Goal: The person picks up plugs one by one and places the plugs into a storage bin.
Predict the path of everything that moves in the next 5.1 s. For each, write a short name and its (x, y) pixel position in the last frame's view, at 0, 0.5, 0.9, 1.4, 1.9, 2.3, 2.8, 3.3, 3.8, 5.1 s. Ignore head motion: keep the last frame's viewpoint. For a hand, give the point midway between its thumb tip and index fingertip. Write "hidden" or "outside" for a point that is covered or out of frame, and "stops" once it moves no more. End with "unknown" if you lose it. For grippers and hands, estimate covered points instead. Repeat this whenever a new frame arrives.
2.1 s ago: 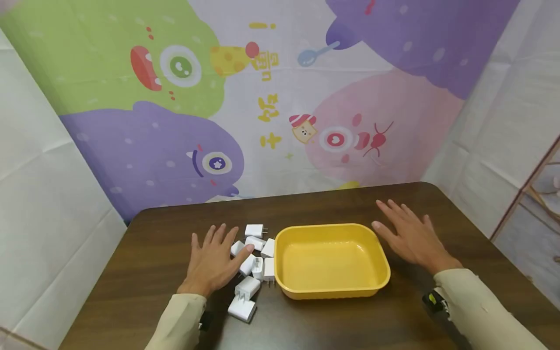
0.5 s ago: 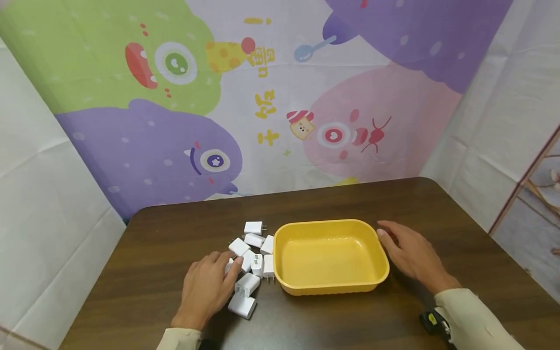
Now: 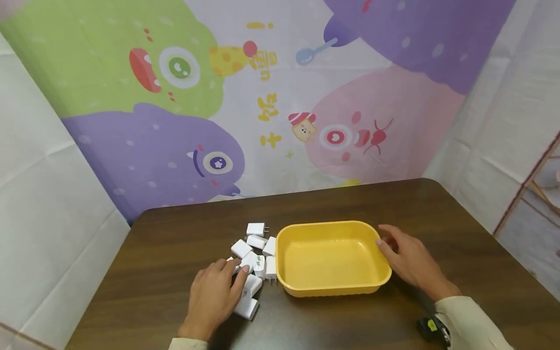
white plug adapter: (260, 265) (260, 265) (260, 265) (260, 265) (259, 262) (258, 262) (256, 257) (259, 256) (269, 249) (331, 261)
left hand: (243, 260) (244, 262) (251, 266) (256, 268) (260, 266) (258, 255) (253, 249) (256, 248) (265, 245) (322, 257)

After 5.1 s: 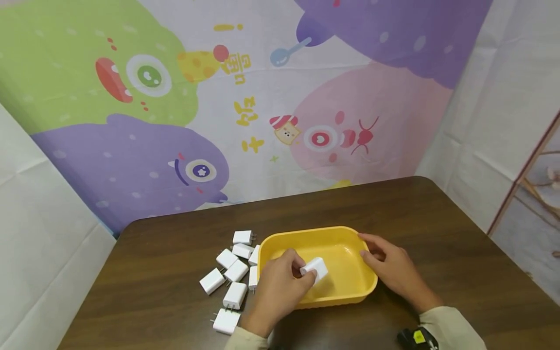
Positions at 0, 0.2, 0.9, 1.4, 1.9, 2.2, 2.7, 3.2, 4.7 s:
white plug adapter: (314, 270) (321, 273) (338, 282) (352, 287) (353, 285) (348, 285) stops
left hand: (305, 266) (311, 267) (327, 275) (339, 279) (340, 272) (337, 265) (329, 264) (314, 264) (251, 264)

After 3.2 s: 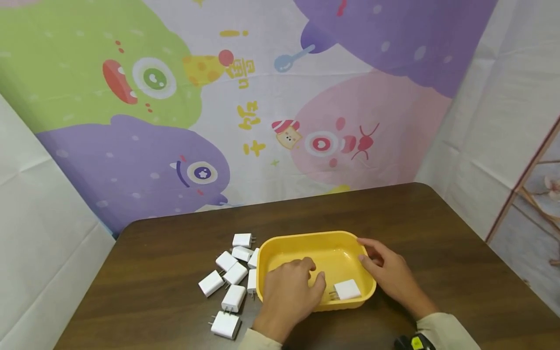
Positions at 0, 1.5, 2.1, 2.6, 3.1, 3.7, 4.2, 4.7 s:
left hand: (313, 268) (250, 266) (234, 271) (230, 272) (232, 273) (235, 273) (234, 268) (233, 273)

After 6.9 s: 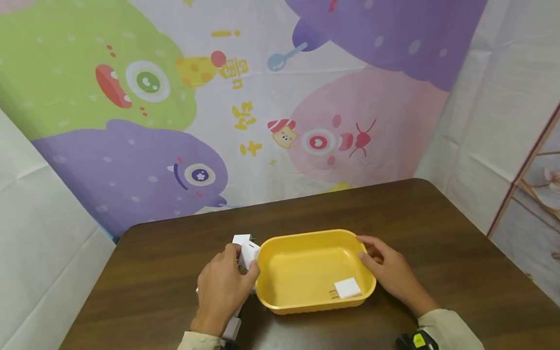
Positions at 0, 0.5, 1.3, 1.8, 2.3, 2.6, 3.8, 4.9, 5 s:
white plug adapter: (249, 255) (274, 259) (297, 272) (310, 271) (327, 266) (334, 265) (341, 268) (336, 270) (336, 270)
left hand: (246, 254) (270, 259) (293, 268) (300, 270) (317, 266) (325, 263) (331, 265) (311, 263) (310, 261)

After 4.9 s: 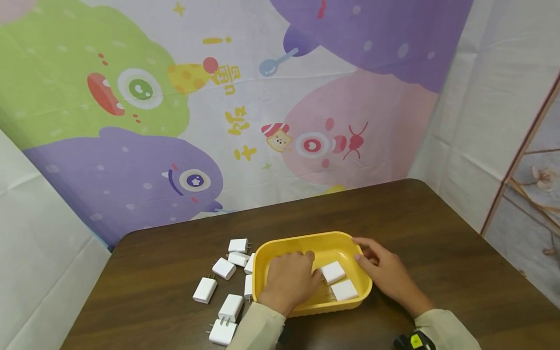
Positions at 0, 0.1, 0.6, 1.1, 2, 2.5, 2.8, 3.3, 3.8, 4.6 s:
white plug adapter: (231, 307) (231, 307) (231, 307) (231, 307) (231, 307) (231, 307) (231, 307) (234, 305) (232, 302) (231, 286)
left hand: (307, 265) (306, 264) (303, 263) (285, 259) (240, 267) (236, 283) (238, 286) (239, 294) (236, 292) (234, 276)

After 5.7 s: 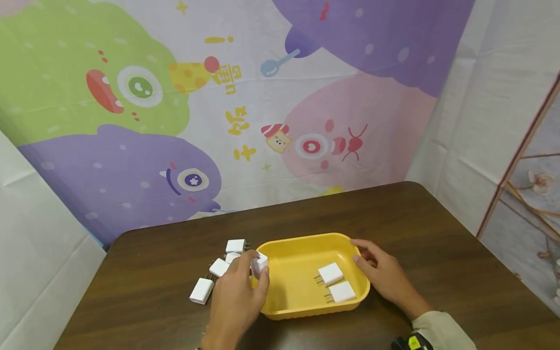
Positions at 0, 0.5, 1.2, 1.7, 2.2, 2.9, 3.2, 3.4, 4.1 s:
white plug adapter: (259, 263) (283, 266) (306, 267) (316, 258) (323, 256) (332, 255) (332, 257) stops
left hand: (260, 259) (282, 261) (304, 260) (310, 252) (315, 248) (321, 248) (318, 246) (316, 247) (307, 248)

